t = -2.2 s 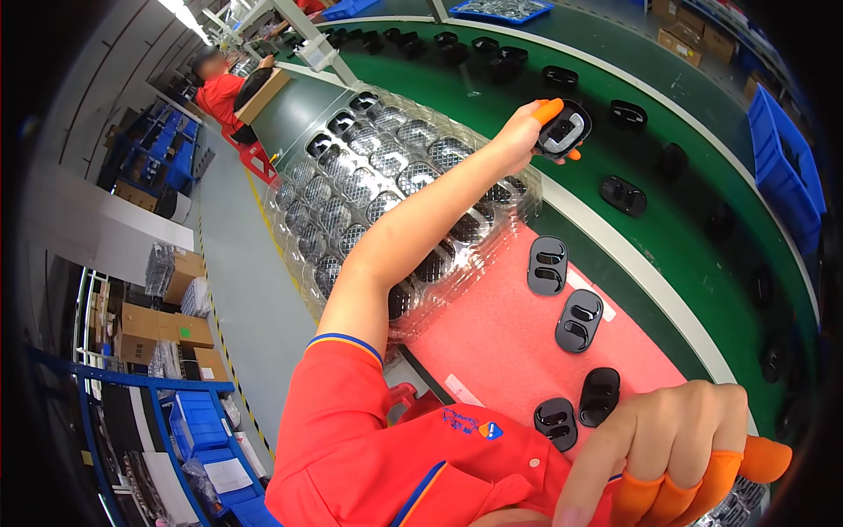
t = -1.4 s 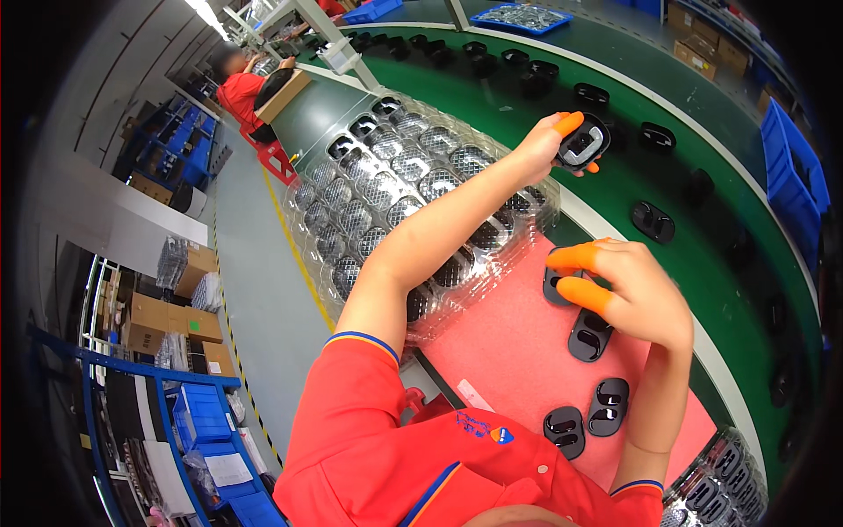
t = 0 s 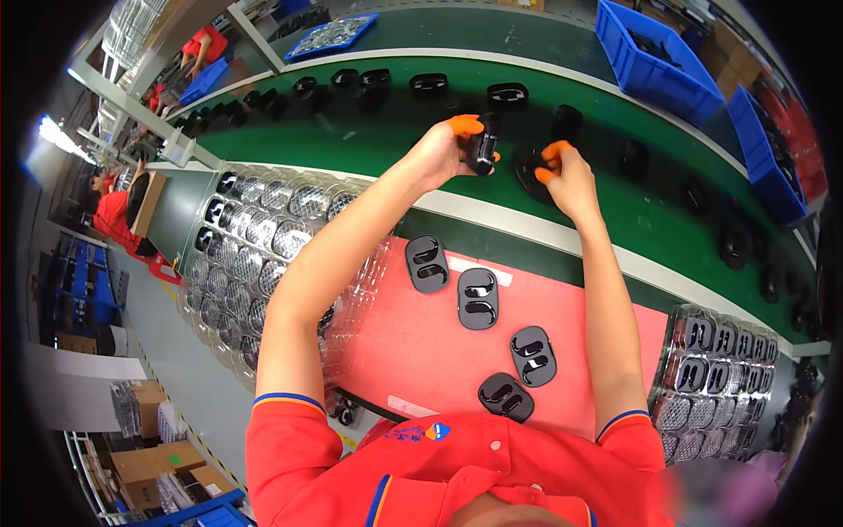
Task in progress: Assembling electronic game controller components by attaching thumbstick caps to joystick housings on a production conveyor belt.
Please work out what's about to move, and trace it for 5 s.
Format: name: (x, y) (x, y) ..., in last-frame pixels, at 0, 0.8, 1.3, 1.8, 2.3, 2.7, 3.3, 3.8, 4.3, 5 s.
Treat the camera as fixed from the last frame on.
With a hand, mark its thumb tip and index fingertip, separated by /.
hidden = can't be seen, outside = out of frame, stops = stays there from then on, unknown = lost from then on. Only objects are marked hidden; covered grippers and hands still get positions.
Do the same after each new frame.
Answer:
black case lid with silver hinge: (483, 144) (497, 141) (502, 141) (626, 193) (662, 210) (686, 223) stops
dark oval case base with two slots: (535, 174) (507, 162) (508, 165) (657, 205) (700, 231) stops
black case lid with silver hinge: (429, 84) (429, 84) (429, 84) (429, 84) (557, 104) (479, 105) (542, 166) (577, 153) (587, 168) (673, 212)
dark oval case base with two slots: hidden hidden hidden hidden hidden (513, 164) (563, 177) (567, 173) (600, 178) (684, 225)
left hand: (478, 123)/(490, 127) (512, 159)/(489, 116) (495, 154)/(493, 110) (555, 144)/(554, 117) (546, 119)/(543, 84) (489, 103)/(473, 97) (539, 160)/(528, 135) (564, 174)/(549, 130) (544, 152)/(544, 133) (516, 112)/(501, 79)
right hand: (544, 176)/(551, 153) (523, 150)/(522, 123) (534, 150)/(531, 128) (664, 192)/(663, 175) (647, 180)/(652, 160) (513, 172)/(530, 166) (574, 181)/(585, 152) (571, 170)/(576, 140) (614, 174)/(613, 156) (486, 303)/(480, 255)

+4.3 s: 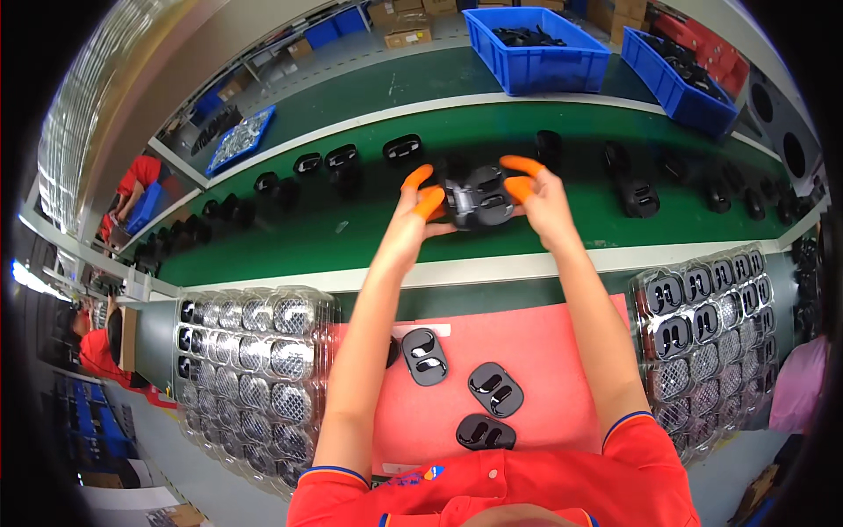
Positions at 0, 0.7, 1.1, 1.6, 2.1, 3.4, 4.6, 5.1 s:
black case lid with silver hinge: (460, 202) (568, 200) stops
dark oval case base with two slots: (491, 196) (597, 199) stops
black case lid with silver hinge: (402, 148) (410, 146) (393, 192) (430, 216) (450, 210) (562, 210) stops
dark oval case base with two slots: (424, 356) (424, 356) (452, 253) (467, 213) (463, 226) (589, 214) stops
black case lid with silver hinge: (341, 157) (341, 157) (341, 157) (341, 157) (341, 157) (375, 135) (436, 209) (447, 200)
dark oval case base with two slots: (495, 389) (495, 389) (495, 389) (495, 389) (495, 389) (489, 383) (447, 224) (479, 194)
left hand: (435, 193)/(434, 173) (410, 159)/(385, 133) (401, 188)/(407, 178) (424, 206)/(425, 193) (471, 230)/(438, 196) (380, 143)/(373, 135) (461, 219)/(434, 184) (409, 173)/(397, 153)
right hand: (512, 181)/(506, 164) (435, 352)/(413, 311) (461, 246)/(451, 219) (487, 204)/(483, 176) (474, 216)/(468, 180) (503, 383)/(485, 343) (469, 211)/(468, 180) (496, 187)/(494, 170)

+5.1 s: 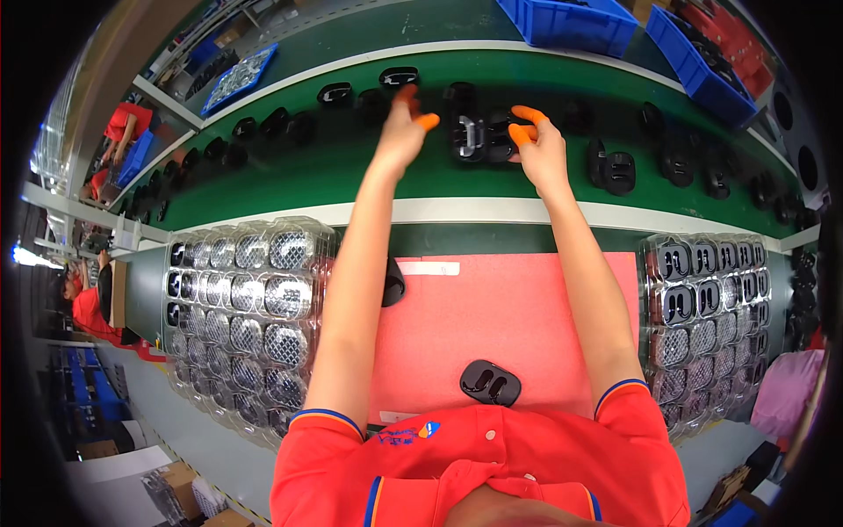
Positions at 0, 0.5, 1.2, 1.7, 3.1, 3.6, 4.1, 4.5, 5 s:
black case lid with silver hinge: (468, 137) (502, 137) (502, 137) (502, 137) (502, 137) (502, 137) hidden hidden hidden
dark oval case base with two slots: (501, 136) (598, 158) stops
black case lid with silver hinge: (399, 78) (413, 77) (398, 145) (448, 147) (526, 127) stops
dark oval case base with two slots: (391, 282) (391, 282) (466, 162) (465, 163) (549, 144) stops
black case lid with silver hinge: (335, 94) (335, 94) (335, 94) (335, 94) (396, 88) (381, 89) (432, 158) (466, 166) (460, 170)
dark oval case base with two slots: (490, 382) (490, 382) (490, 382) (490, 382) (441, 256) (463, 212) (514, 161) (495, 174) (489, 177)
left hand: (424, 110)/(413, 90) (399, 84)/(405, 57) (378, 130)/(408, 122) (465, 159)/(439, 135) (373, 90)/(383, 67) (386, 84)/(373, 85) (429, 137)/(465, 134) (508, 164)/(479, 137) (506, 164)/(480, 135)
right hand: (514, 133)/(513, 116) (417, 230)/(404, 210) (472, 160)/(478, 126) (468, 156)/(468, 123) (445, 247)/(422, 229) (470, 195)/(466, 171) (524, 158)/(521, 142) (529, 156)/(521, 138) (517, 163)/(514, 136)

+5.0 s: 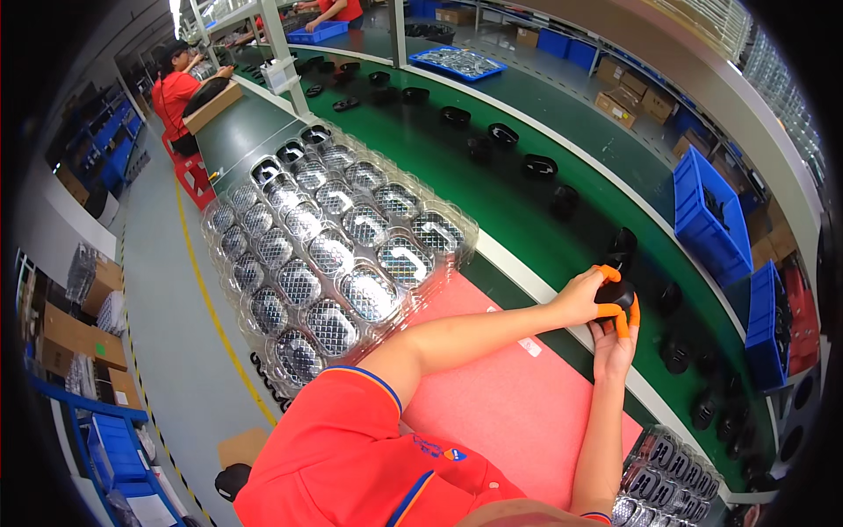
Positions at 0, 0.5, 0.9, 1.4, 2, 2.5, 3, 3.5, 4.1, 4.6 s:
black case lid with silver hinge: (614, 295) (614, 296) (612, 299) (590, 250) (631, 277) stops
dark oval case base with two slots: (615, 312) (614, 314) (627, 295) (601, 267) (644, 295) stops
black case lid with silver hinge: hidden hidden hidden (521, 152) (521, 152) (521, 152) (541, 166) (552, 165) (637, 273) (651, 281)
dark oval case base with two slots: (663, 491) (663, 491) (663, 491) (663, 491) (663, 491) (663, 491) (659, 499) (687, 481) (646, 293) (660, 298)
left hand: (615, 310)/(613, 278) (618, 319)/(615, 279) (602, 284)/(608, 261) (574, 226)/(568, 219) (552, 207)/(550, 185) (565, 216)/(561, 199) (562, 190)/(552, 175) (553, 166)/(565, 164) (636, 293)/(638, 254) (645, 303)/(656, 261)
right hand: (622, 315)/(631, 295) (621, 316)/(629, 299) (632, 312)/(630, 295) (602, 309)/(600, 297) (578, 311)/(573, 299) (636, 337)/(637, 324) (657, 498)/(663, 497) (684, 470)/(694, 469) (656, 292)/(663, 278) (663, 297)/(669, 281)

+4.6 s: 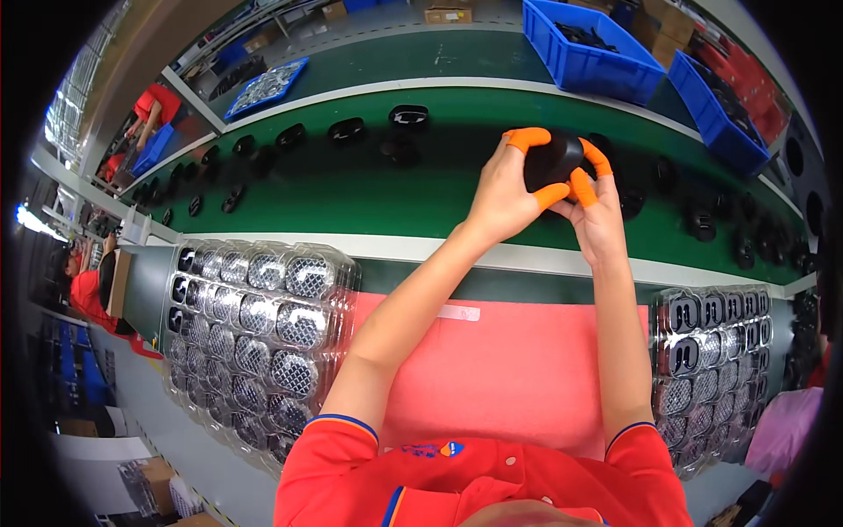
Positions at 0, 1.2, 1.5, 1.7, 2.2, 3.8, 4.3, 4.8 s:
black case lid with silver hinge: (551, 161) (550, 207) stops
dark oval case base with two slots: (566, 178) (573, 203) stops
black case lid with silver hinge: hidden hidden hidden hidden (394, 126) (394, 126) (364, 130) (294, 195)
left hand: (560, 188)/(542, 137) (404, 136)/(399, 129) (392, 137)/(388, 128) (392, 139)/(388, 135) (398, 146)/(395, 141) (493, 127)/(476, 95) (390, 143)/(364, 121) (310, 177)/(302, 191)
right hand: (577, 169)/(574, 145) (701, 240)/(702, 211) (706, 358)/(719, 332) (696, 362)/(711, 330) (677, 291)/(682, 260) unknown

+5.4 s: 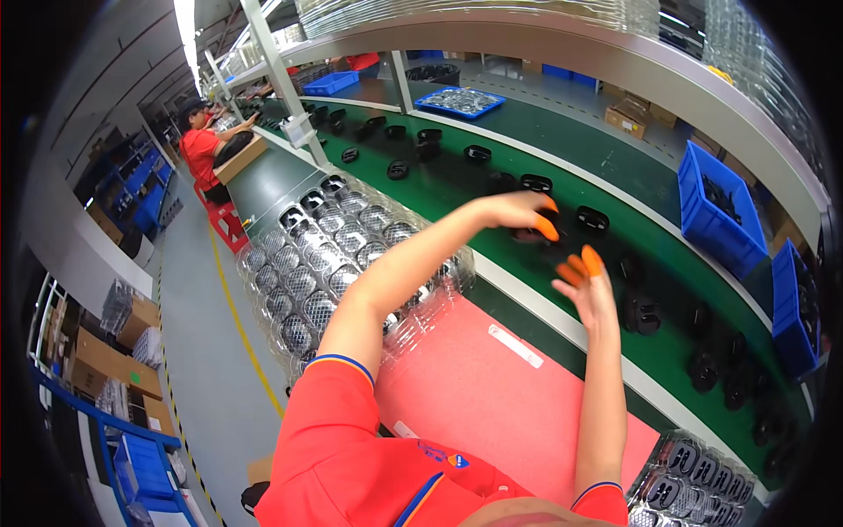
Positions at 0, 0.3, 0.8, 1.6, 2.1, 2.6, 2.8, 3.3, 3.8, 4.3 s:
black case lid with silver hinge: (535, 227) (551, 242) (545, 224) (573, 251) (560, 236) (506, 220) (516, 225) (536, 240) stops
dark oval case base with two slots: (566, 261) (581, 277) (576, 261) (575, 270) (577, 252) (524, 235) (532, 238) (552, 250) stops
left hand: (551, 241)/(553, 232) (570, 221)/(567, 235) (540, 199)/(560, 216) (574, 273)/(570, 238) (550, 221)/(555, 214) (501, 202)/(502, 200) (504, 211)/(506, 201) (516, 213)/(521, 204) (535, 215)/(521, 211) (531, 218)/(511, 219)
right hand: (589, 253)/(577, 246) (591, 269)/(582, 264) (600, 264)/(587, 250) (586, 264)/(586, 250) (594, 262)/(588, 252) (574, 268)/(567, 259) (578, 268)/(570, 259) (555, 281)/(553, 272) (549, 285)/(547, 276) (543, 279)/(557, 291)

